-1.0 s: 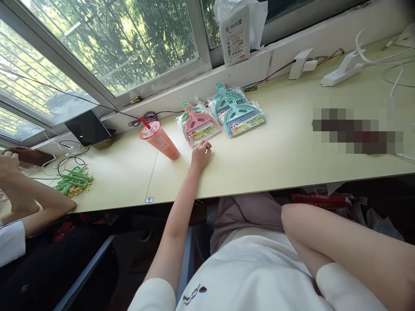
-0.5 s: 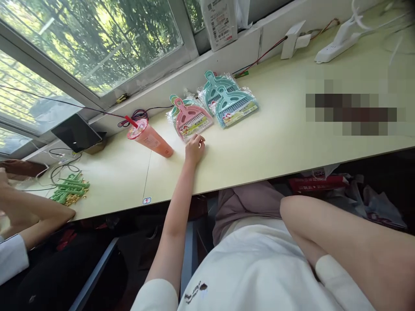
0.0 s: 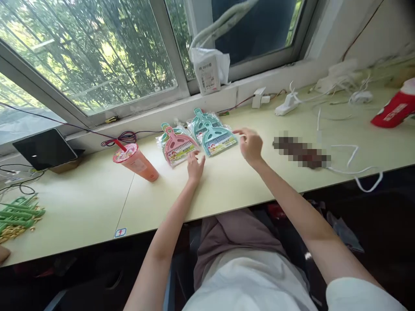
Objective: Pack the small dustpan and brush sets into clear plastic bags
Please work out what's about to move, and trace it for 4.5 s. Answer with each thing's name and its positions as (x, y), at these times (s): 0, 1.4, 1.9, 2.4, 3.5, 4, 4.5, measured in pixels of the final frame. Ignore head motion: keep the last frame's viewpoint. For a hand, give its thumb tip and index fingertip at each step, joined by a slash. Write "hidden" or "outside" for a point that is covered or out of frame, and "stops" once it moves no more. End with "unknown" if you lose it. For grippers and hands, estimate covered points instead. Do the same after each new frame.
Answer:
teal dustpan: (218, 138) (203, 136) (209, 140) (211, 145) (229, 133) (223, 137) (200, 135)
small teal brush: (217, 136) (202, 135) (208, 139) (208, 144) (228, 131) (220, 136) (199, 135)
colorful label card: (222, 145) (212, 142) (220, 149) (224, 151) (239, 139) (233, 143) (250, 138)
clear plastic bag: (217, 136) (198, 133) (200, 134) (188, 137) (163, 136) (175, 146) (175, 146)
left hand: (202, 156)/(199, 153) (192, 143)/(196, 143) (196, 143)/(201, 141) (187, 141)/(191, 146) (165, 147)/(159, 146) (206, 145)/(209, 146) (197, 144)/(196, 146)
right hand: (242, 138)/(234, 134) (218, 142)/(217, 149) (221, 141)/(221, 141) (220, 141)/(222, 140) (240, 130)/(243, 132) (232, 136)/(234, 136) (252, 130)/(253, 132)

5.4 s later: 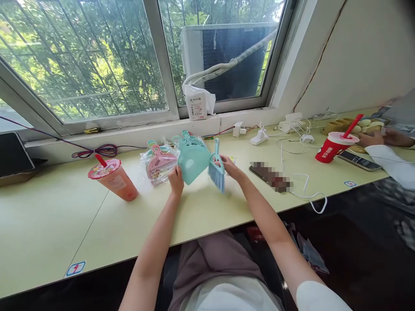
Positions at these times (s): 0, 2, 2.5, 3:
teal dustpan: (193, 161) (208, 179) stops
small teal brush: (217, 168) (237, 176) (237, 176) hidden
left hand: (180, 167)/(183, 172) (197, 173)/(195, 178) (196, 173)/(195, 179) (193, 173)/(191, 176)

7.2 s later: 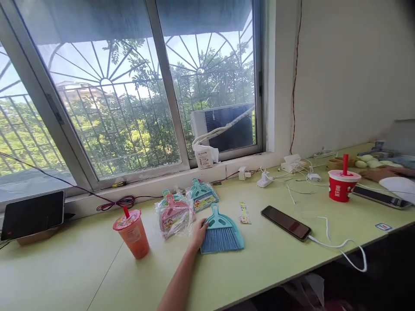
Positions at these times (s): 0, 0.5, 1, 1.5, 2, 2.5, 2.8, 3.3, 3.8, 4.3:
teal dustpan: (221, 233) (221, 233) (221, 233) (223, 232) (225, 231) (225, 225) (226, 224) (225, 223) (215, 209) (208, 206)
small teal brush: (220, 232) (220, 232) (220, 232) (222, 229) (223, 228) (224, 223) (224, 221) (224, 221) (214, 208) (207, 205)
colorful label card: (244, 213) (244, 213) (244, 213) (244, 213) (244, 213) (244, 213) (244, 213) (244, 213) (238, 212) (231, 206)
left hand: (211, 221)/(214, 220) (212, 219)/(214, 219) (212, 218)/(210, 214) (215, 219)/(214, 219) (217, 219)/(212, 221) (216, 216)/(217, 217) (217, 217)/(217, 216) (218, 217)/(218, 215) (213, 217)/(209, 212) (212, 218)/(204, 209)

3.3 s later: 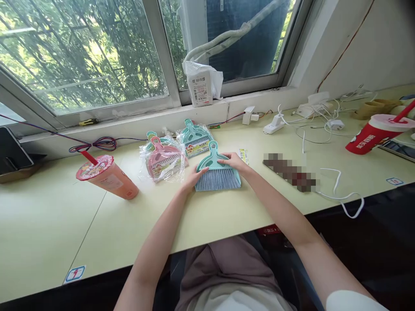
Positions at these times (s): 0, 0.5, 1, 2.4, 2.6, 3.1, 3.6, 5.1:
teal dustpan: (217, 172) (207, 157) (198, 154) (204, 155) (204, 158) (202, 157) (206, 151) (201, 169)
small teal brush: (217, 170) (206, 156) (198, 153) (201, 154) (202, 157) (201, 155) (205, 149) (199, 169)
colorful label card: (244, 156) (232, 160) (227, 155) (213, 159) (213, 163) (210, 161) (215, 155) (209, 170)
left hand: (209, 167)/(210, 163) (204, 166)/(199, 160) (202, 167)/(194, 157) (203, 167)/(196, 155) (206, 169)/(198, 156) (204, 171)/(195, 156) (198, 162)/(194, 152) (175, 165)/(173, 158)
right hand: (217, 159)/(216, 158) (233, 161)/(228, 156) (228, 148)/(243, 129) (215, 161)/(216, 163) (216, 161)/(217, 164) (217, 158)/(223, 154) (217, 156)/(217, 155) (213, 169)/(211, 166)

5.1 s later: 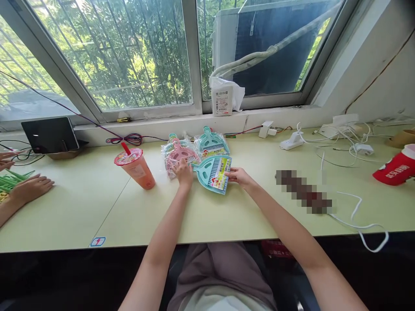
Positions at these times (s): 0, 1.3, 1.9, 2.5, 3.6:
teal dustpan: (213, 173) (220, 163) (218, 161) (222, 158) (227, 160)
small teal brush: (211, 172) (218, 161) (216, 158) (220, 157) (225, 158)
colorful label card: (221, 174) (225, 167) (223, 166) (229, 164) (234, 170)
clear plastic bag: (181, 159) (203, 151) (209, 151) (219, 155) (225, 156)
left hand: (190, 165)/(189, 159) (205, 166)/(207, 160) (204, 158)/(206, 156) (220, 170)/(213, 159) (223, 171)/(222, 164)
right hand: (224, 173)/(223, 171) (226, 166)/(226, 163) (226, 166)/(227, 164) (230, 164)/(232, 162) (235, 163)/(237, 160)

